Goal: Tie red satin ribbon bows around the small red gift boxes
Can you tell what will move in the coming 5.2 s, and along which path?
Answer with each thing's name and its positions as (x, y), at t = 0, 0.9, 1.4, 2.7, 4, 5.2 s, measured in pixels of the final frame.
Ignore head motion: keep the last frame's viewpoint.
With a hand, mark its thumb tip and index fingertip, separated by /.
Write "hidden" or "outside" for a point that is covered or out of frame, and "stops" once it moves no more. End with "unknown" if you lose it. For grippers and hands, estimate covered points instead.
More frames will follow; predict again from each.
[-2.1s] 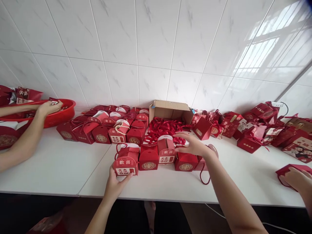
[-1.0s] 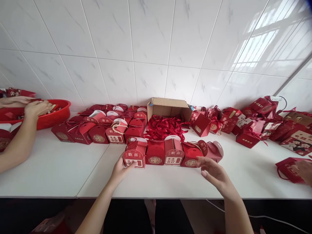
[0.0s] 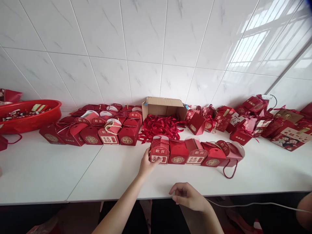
red gift box with white label and rounded flaps: (159, 151) (202, 157) (218, 155) (244, 154) (266, 149) (266, 149)
red gift box with gold round emblem: (178, 153) (217, 157) (233, 155) (257, 153) (256, 150) hidden
red gift box with white label and rounded flaps: (195, 153) (232, 156) (249, 154) (272, 153) (265, 151) hidden
red gift box with gold round emblem: (213, 155) (249, 156) (264, 154) (285, 152) (273, 151) hidden
red gift box with cord handle: (232, 155) (264, 153) (279, 151) (300, 151) (284, 152) hidden
small red gift box with gold lettering: (128, 133) (128, 133) (128, 133) (128, 133) (130, 132) (146, 167)
left hand: (161, 158)/(154, 147) (179, 165)/(178, 155) (179, 168)/(181, 164) (178, 168)/(180, 164) (136, 142)/(133, 135) (143, 179)/(143, 161)
right hand: (172, 199)/(170, 197) (181, 167)/(187, 154) (200, 160)/(205, 152) (270, 161)/(253, 153) (171, 182)/(172, 171) (168, 172)/(165, 162)

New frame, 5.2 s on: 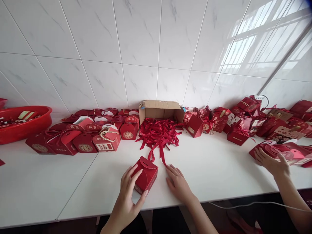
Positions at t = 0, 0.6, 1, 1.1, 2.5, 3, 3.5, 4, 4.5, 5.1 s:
small red gift box with gold lettering: (145, 175) (150, 169) (150, 170) (150, 171) (151, 175) (151, 175) (149, 176) (148, 177) (148, 181) (150, 182)
red satin ribbon: (162, 155) (173, 162) (198, 165) (203, 168) (169, 185) (165, 186) (161, 178) (184, 178) (162, 195) (162, 196)
left hand: (143, 189)/(142, 170) (142, 176)/(151, 160) (147, 171)/(149, 158) (147, 172)/(149, 159) (149, 167)/(154, 163) (148, 165)/(152, 167) (144, 164)/(146, 160) (138, 171)/(136, 170) (134, 170)/(133, 170) (134, 169)/(133, 172)
right hand: (169, 178)/(165, 167) (182, 180)/(176, 180) (225, 186)/(225, 181) (235, 185)/(241, 182) (159, 165)/(160, 160) (156, 166)/(157, 160) (157, 164)/(158, 166) (224, 173)/(214, 181) (148, 166)/(151, 176) (145, 168)/(145, 176)

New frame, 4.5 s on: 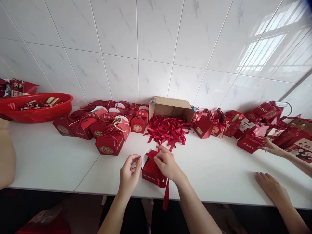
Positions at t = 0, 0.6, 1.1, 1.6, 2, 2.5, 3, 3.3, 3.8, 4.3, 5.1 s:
small red gift box with gold lettering: (154, 171) (156, 172) (157, 169) (157, 169) (157, 169) (157, 169) (157, 169) (157, 169) (157, 170) (158, 169) (166, 171)
red satin ribbon: (167, 186) (166, 187) (147, 165) (167, 173) (168, 164) (165, 165) (158, 162) (158, 159) (159, 157) (161, 157) (166, 156)
left hand: (142, 159)/(141, 159) (142, 157)/(140, 161) (114, 170)/(111, 174) (143, 163)/(145, 163) (147, 159)/(139, 166) (138, 172)/(138, 176) (128, 158)/(132, 158) (121, 147)/(122, 151) (134, 130)/(137, 128) (148, 131)/(151, 129) (151, 134)/(155, 135)
right hand: (155, 157)/(157, 166) (152, 158)/(151, 166) (176, 162)/(174, 157) (169, 178)/(169, 175) (182, 164)/(187, 171) (180, 168)/(178, 173) (179, 165)/(174, 163) (188, 155)/(185, 153) (184, 136)/(179, 134) (186, 132)/(177, 133) (183, 130)/(176, 133)

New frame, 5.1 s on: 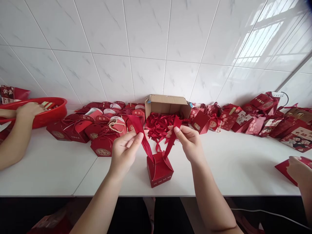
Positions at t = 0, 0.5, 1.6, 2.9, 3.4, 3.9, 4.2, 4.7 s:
red satin ribbon: (159, 156) (160, 152) (155, 146) (157, 167) (157, 167) (162, 162) (161, 161) (158, 164)
left hand: (143, 134)/(147, 135) (150, 137)/(150, 132) (151, 141)/(154, 134) (153, 166)/(148, 160) (150, 167)/(139, 168) (161, 164)/(161, 157) (161, 157)/(160, 158) (146, 163)/(144, 169)
right hand: (175, 128)/(169, 131) (171, 130)/(167, 131) (167, 145)/(153, 148) (165, 163)/(171, 167) (172, 163)/(177, 172) (166, 161)/(165, 162) (162, 163)/(160, 159) (160, 163)/(157, 167)

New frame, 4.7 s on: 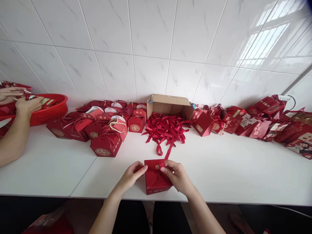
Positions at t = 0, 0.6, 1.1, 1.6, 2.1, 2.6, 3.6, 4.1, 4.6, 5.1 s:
small red gift box with gold lettering: (157, 177) (156, 178) (156, 179) (155, 179) (154, 180) (154, 182) (153, 184) (152, 185) (153, 184) (154, 183)
red satin ribbon: (159, 168) (160, 162) (155, 167) (155, 170) (153, 171) (156, 169) (154, 180) (153, 181) (153, 179) (155, 179)
left hand: (147, 166)/(144, 171) (168, 157)/(171, 159) (151, 168)/(151, 169) (148, 174)/(150, 175) (148, 172)/(149, 176) (153, 172)/(153, 169) (147, 173)/(150, 175) (145, 172)/(148, 172) (147, 171)/(147, 173) (148, 173)/(149, 175)
right hand: (162, 167)/(158, 170) (155, 173)/(157, 179) (157, 168)/(159, 172) (158, 165)/(165, 167) (155, 173)/(154, 175) (156, 170)/(153, 177) (161, 172)/(154, 172) (158, 179)/(147, 181) (159, 178)/(147, 184) (162, 178)/(148, 184)

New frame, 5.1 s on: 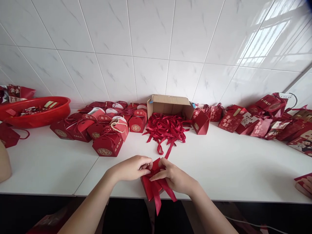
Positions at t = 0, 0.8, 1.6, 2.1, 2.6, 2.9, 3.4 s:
left hand: (149, 171)/(150, 174) (157, 165)/(152, 170) (159, 173)/(155, 173) (161, 170)/(159, 173) (160, 171)/(152, 177) (162, 174)/(147, 173) (150, 164)/(152, 164)
right hand: (162, 176)/(149, 182) (163, 174)/(155, 177) (167, 167)/(173, 165) (168, 166)/(174, 165) (169, 166)/(175, 164) (171, 165)/(179, 162) (181, 167)/(179, 158)

